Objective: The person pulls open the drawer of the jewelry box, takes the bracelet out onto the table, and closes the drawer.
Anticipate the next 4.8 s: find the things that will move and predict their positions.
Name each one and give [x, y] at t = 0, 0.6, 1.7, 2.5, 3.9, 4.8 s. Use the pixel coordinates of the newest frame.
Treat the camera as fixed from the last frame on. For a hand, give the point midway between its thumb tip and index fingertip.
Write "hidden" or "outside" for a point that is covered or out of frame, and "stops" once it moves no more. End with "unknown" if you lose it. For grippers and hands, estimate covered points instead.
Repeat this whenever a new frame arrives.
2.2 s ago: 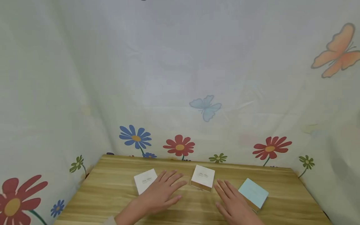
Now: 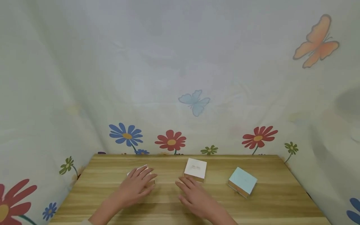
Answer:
left hand: [153, 178] [142, 177] [141, 178] [141, 178] [144, 177] [144, 177]
right hand: [173, 185] [170, 187] [168, 186] [164, 187] [167, 186] [165, 184]

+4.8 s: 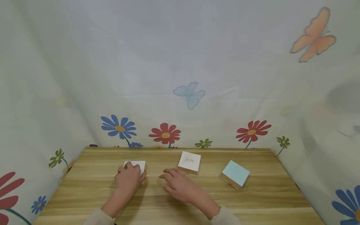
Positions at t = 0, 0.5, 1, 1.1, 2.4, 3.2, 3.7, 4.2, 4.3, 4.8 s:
right hand: [158, 178] [157, 175] [160, 175] [160, 175] [163, 174] [158, 169] [149, 169] [145, 168] stops

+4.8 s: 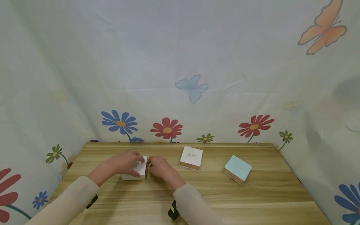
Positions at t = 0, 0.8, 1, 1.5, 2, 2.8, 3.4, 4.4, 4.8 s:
right hand: [146, 164] [146, 166] [145, 166] [145, 165] [146, 165] [151, 165] [161, 165] stops

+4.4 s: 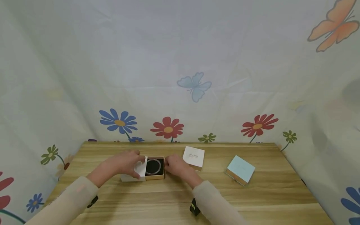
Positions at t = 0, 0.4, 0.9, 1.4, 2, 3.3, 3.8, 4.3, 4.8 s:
right hand: [163, 165] [164, 165] [165, 165] [164, 164] [157, 159] [145, 166] [146, 166] [146, 166] [147, 169]

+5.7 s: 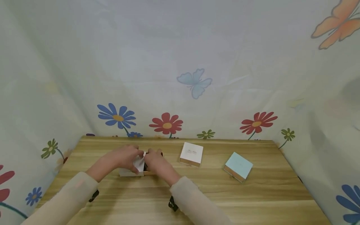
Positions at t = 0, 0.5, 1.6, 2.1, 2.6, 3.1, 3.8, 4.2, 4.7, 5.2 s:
bangle bracelet: hidden hidden hidden [153, 160] [157, 160] [160, 161] [168, 165] [172, 169] stops
right hand: [145, 166] [145, 165] [145, 164] [144, 161] [148, 159] [152, 162] [159, 167] [163, 168] [163, 170] [162, 173]

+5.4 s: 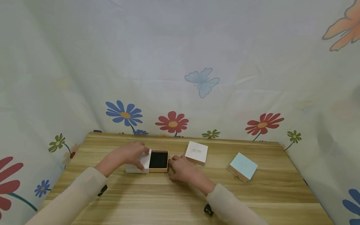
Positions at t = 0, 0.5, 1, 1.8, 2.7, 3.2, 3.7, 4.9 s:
right hand: [166, 169] [166, 169] [171, 156] [174, 153] [166, 158] [166, 159] [167, 159] [163, 159]

